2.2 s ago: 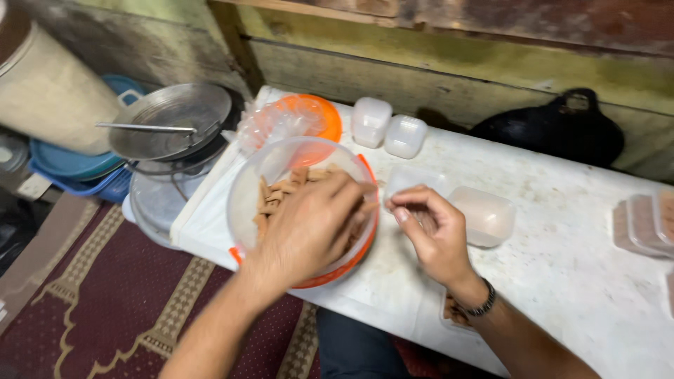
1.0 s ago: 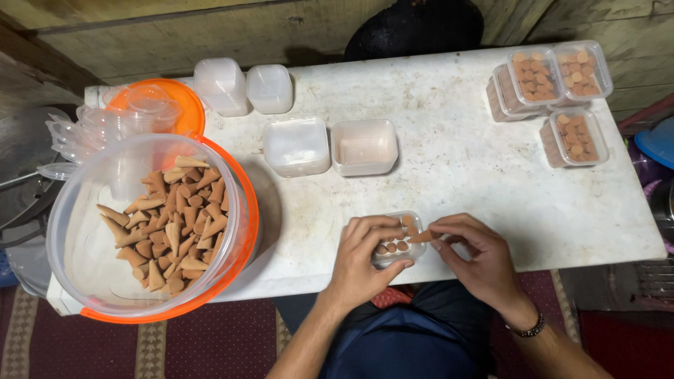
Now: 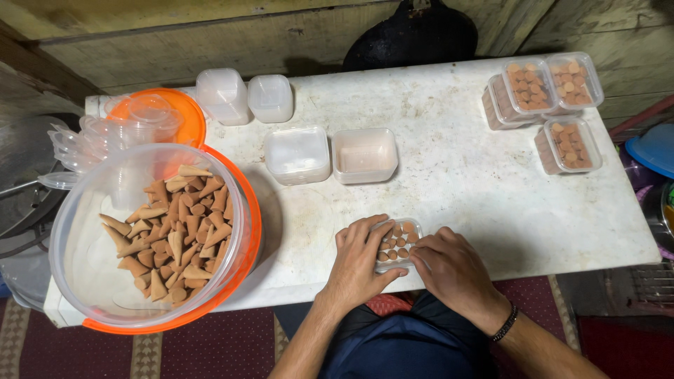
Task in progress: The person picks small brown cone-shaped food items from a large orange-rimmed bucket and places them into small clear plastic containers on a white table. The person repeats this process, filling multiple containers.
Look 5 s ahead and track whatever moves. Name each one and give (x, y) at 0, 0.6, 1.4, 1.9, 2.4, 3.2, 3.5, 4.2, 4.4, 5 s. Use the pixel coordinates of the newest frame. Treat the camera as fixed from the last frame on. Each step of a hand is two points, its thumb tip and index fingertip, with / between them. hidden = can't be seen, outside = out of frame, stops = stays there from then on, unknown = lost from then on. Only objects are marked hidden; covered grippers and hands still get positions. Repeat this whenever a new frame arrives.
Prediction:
small brown cone: hidden hidden hidden hidden hidden hidden (255, 255) (411, 278) (424, 251) (404, 230)
left hand: (410, 273)/(393, 224) (409, 274)/(394, 225) (400, 278)/(384, 228) (212, 291)/(208, 261) (202, 213)/(196, 211) (181, 209)/(168, 193) (254, 274)/(250, 239) (409, 274)/(409, 276) (387, 265)/(371, 240) (399, 281)/(370, 218)
right hand: (412, 258)/(414, 256) (412, 255)/(419, 257) (407, 252)/(406, 242) (236, 241)/(229, 235) (197, 191)/(178, 186) (225, 207)/(210, 193) (320, 241)/(313, 222) (414, 287)/(420, 284) (436, 257)/(440, 246) (408, 237)/(409, 236)

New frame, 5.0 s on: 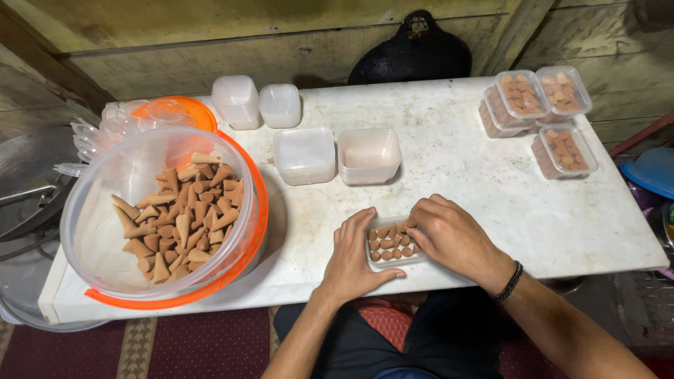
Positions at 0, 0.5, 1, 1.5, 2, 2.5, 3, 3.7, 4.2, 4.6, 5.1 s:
small brown cone: hidden hidden hidden hidden hidden hidden hidden hidden (152, 183) (351, 231) (424, 250)
left hand: (404, 276)/(375, 212) (405, 276)/(377, 214) (405, 275)/(379, 215) (406, 277)/(380, 216) (336, 272)/(321, 234) (142, 191)/(145, 178) (178, 185)/(174, 163) (172, 180)/(167, 166) (170, 180)/(154, 171) (353, 238)/(357, 227) (426, 259)/(415, 198)
right hand: (413, 231)/(414, 231) (410, 236)/(413, 236) (410, 234)/(412, 236) (427, 232)/(425, 225) (351, 216)/(345, 207) (188, 158)/(163, 148) (183, 169)/(157, 160) (181, 173)/(157, 161) (225, 168)/(220, 154) (373, 225)/(374, 209) (430, 258)/(427, 251)

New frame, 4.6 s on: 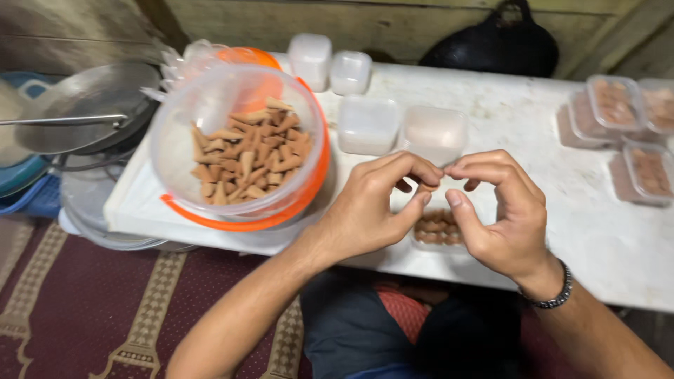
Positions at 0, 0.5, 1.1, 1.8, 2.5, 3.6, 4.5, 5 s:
small brown cone: (427, 187) (488, 229) (457, 227) (453, 228) (454, 228) (454, 225) hidden hidden
left hand: (426, 195)/(435, 183) (485, 240)/(489, 177) (444, 265)/(435, 188) (441, 261)/(436, 189) (442, 259)/(439, 192) (442, 260)/(439, 193) (420, 251)/(411, 195) (219, 131)/(228, 116)
right hand: (448, 187)/(455, 171) (493, 237)/(491, 230) (462, 236)/(461, 234) (456, 237)/(456, 238) (457, 235)/(460, 233) (458, 233)/(460, 230) (439, 195)/(436, 189) (270, 96)/(253, 83)

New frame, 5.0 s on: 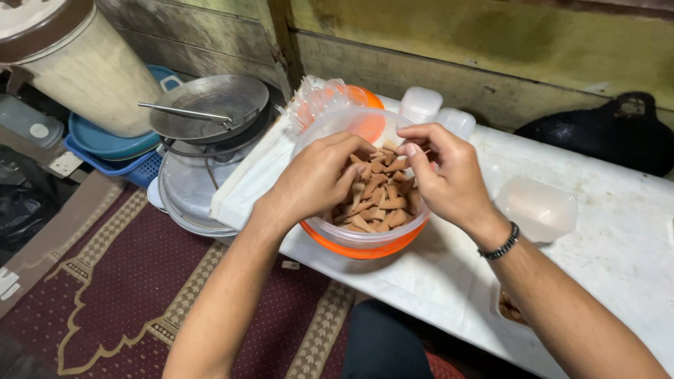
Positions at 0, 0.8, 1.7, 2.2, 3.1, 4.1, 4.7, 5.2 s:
small brown cone: hidden hidden (478, 210) (605, 339) (542, 322) stops
left hand: (360, 165)/(370, 154) (399, 171)/(398, 166) (459, 219)/(460, 209) (581, 348)/(592, 310) (525, 340)/(518, 265) (528, 334)/(520, 266) stops
right hand: (412, 146)/(401, 133) (436, 135)/(429, 105) (485, 228)/(497, 214) (621, 354)/(624, 351) (548, 333)/(547, 320) (583, 335)/(554, 320) stops

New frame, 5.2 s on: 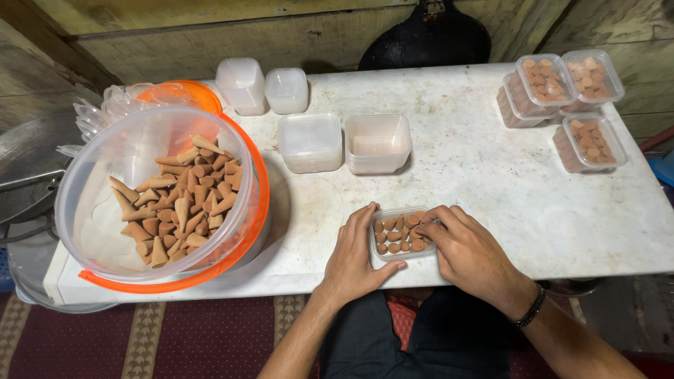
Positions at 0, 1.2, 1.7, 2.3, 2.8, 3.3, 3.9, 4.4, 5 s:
left hand: (405, 263)/(376, 205) (147, 213)/(134, 180) (172, 184)/(173, 169) (195, 170)/(185, 162) (186, 170)/(173, 157) (174, 150)/(178, 146) (178, 151)/(181, 156) (140, 169)/(138, 166) (142, 167)/(144, 166)
right hand: (443, 240)/(422, 237) (220, 164)/(202, 169) (192, 141)/(153, 135) (203, 137)/(155, 121) (200, 137)/(156, 122) (198, 137)/(156, 122) stops

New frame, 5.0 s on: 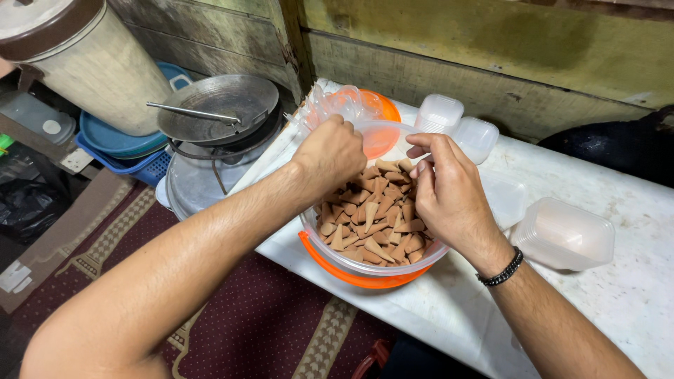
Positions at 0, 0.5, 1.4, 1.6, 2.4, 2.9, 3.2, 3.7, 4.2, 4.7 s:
small brown cone: hidden hidden (610, 341) (606, 347) (560, 326) (560, 328) (554, 329) hidden hidden hidden
left hand: (344, 159)/(342, 158) (339, 201)/(351, 185) (586, 342)/(588, 332) (567, 323)/(590, 308) (529, 302)/(537, 281) (529, 302)/(539, 283) (529, 302)/(539, 282) (529, 301)/(539, 281) (554, 349)/(563, 321) (359, 211)/(362, 207)
right hand: (428, 163)/(410, 141) (427, 164)/(409, 141) (611, 357)/(617, 332) (620, 365)/(631, 345) (568, 337)/(566, 336) (572, 340)/(568, 340) (574, 345)/(563, 340) (602, 352)/(584, 340) (579, 292)/(547, 280) (424, 185)/(404, 183)

